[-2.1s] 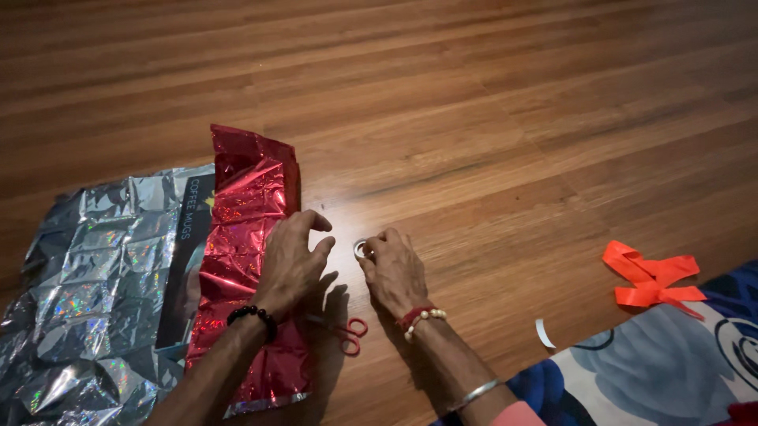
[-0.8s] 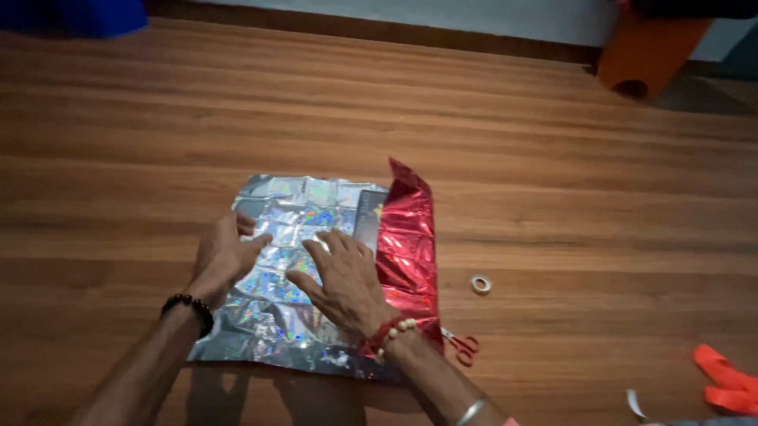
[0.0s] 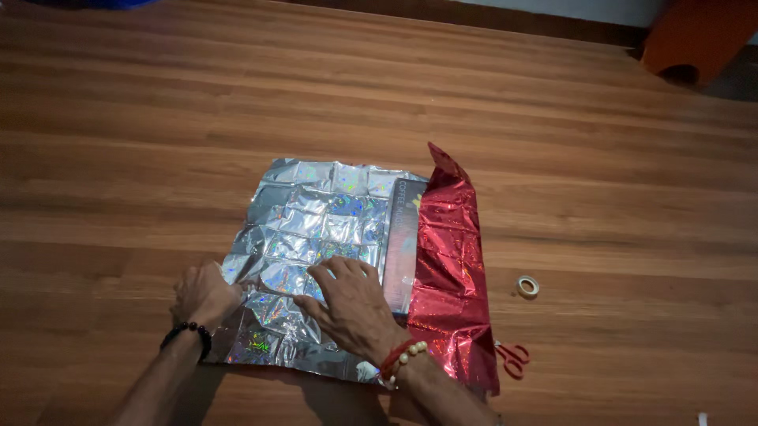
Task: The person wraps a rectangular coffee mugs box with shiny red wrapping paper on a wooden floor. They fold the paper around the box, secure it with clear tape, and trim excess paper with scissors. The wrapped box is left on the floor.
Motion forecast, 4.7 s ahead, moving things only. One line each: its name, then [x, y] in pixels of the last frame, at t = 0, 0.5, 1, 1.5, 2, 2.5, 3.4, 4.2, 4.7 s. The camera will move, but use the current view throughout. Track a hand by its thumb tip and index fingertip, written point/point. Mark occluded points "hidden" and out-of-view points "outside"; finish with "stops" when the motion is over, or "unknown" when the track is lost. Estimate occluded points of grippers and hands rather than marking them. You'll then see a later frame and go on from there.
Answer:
shiny red and silver wrapping paper: [355, 266] [349, 265] [355, 274] [379, 284] [420, 296] [432, 291] [435, 274] [437, 283] [428, 285]
left hand: [249, 286]/[221, 279] [223, 287]/[205, 287] [238, 262]/[224, 264] [314, 233]/[302, 234] [389, 238]/[374, 239] [443, 260]/[431, 262] [484, 293]/[472, 289] [465, 279]/[453, 268] [421, 263]/[414, 223]
right hand: [297, 300]/[310, 271] [302, 295]/[315, 266] [328, 295]/[341, 264] [407, 301]/[415, 278] [438, 301]/[448, 280] [447, 317]/[454, 309] [503, 261]/[480, 274] [472, 281]/[473, 295] [466, 294]/[459, 299]

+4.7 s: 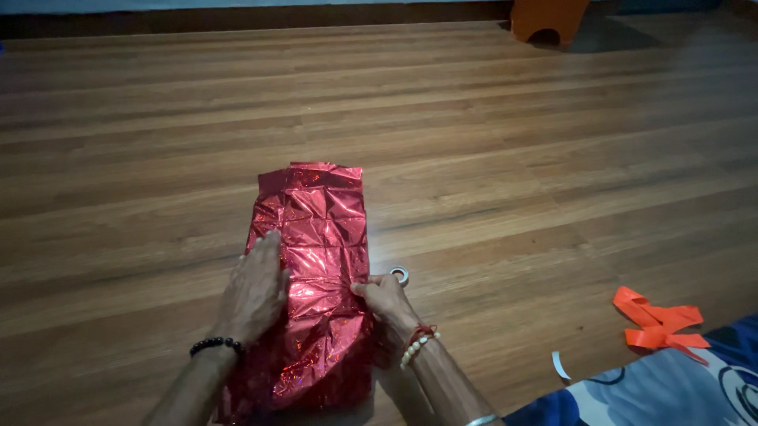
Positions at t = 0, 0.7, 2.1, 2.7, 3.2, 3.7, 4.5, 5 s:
shiny red and silver wrapping paper: [308, 288] [316, 288] [297, 290] [300, 290] [303, 288] [290, 286] [267, 267] [262, 285]
left hand: [287, 269]/[272, 231] [292, 291]/[289, 260] [271, 275]/[205, 272] [302, 277]/[276, 232] [303, 278]/[270, 226] [278, 275]/[241, 224] [241, 272]/[230, 213] [245, 280]/[232, 258]
right hand: [355, 286]/[351, 292] [267, 281]/[270, 251] [292, 282]/[371, 237] [316, 276]/[371, 256] [320, 279]/[341, 279] [297, 269]/[317, 275] [295, 289]/[304, 204] [297, 301]/[291, 211]

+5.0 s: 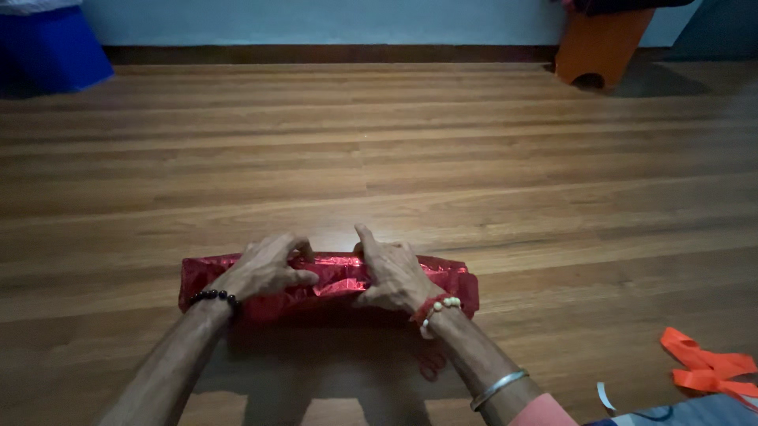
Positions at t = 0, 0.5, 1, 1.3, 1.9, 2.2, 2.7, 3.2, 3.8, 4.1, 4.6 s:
left hand: [319, 281]/[308, 261] [310, 273]/[300, 265] [309, 272]/[298, 266] [310, 275]/[299, 268] [307, 269]/[300, 259] [299, 267]/[296, 264] [307, 263]/[300, 257] [306, 270]/[299, 266] [349, 290]/[346, 278] [346, 312]/[347, 265] [343, 308]/[340, 275]
right hand: [359, 306]/[362, 226] [357, 310]/[360, 227] [367, 282]/[377, 258] [369, 279]/[382, 269] [377, 269]/[385, 275] [373, 262]/[383, 256] [341, 305]/[339, 271] [362, 302]/[364, 274] [361, 301]/[362, 275] [366, 305]/[360, 279] [429, 267]/[428, 249]

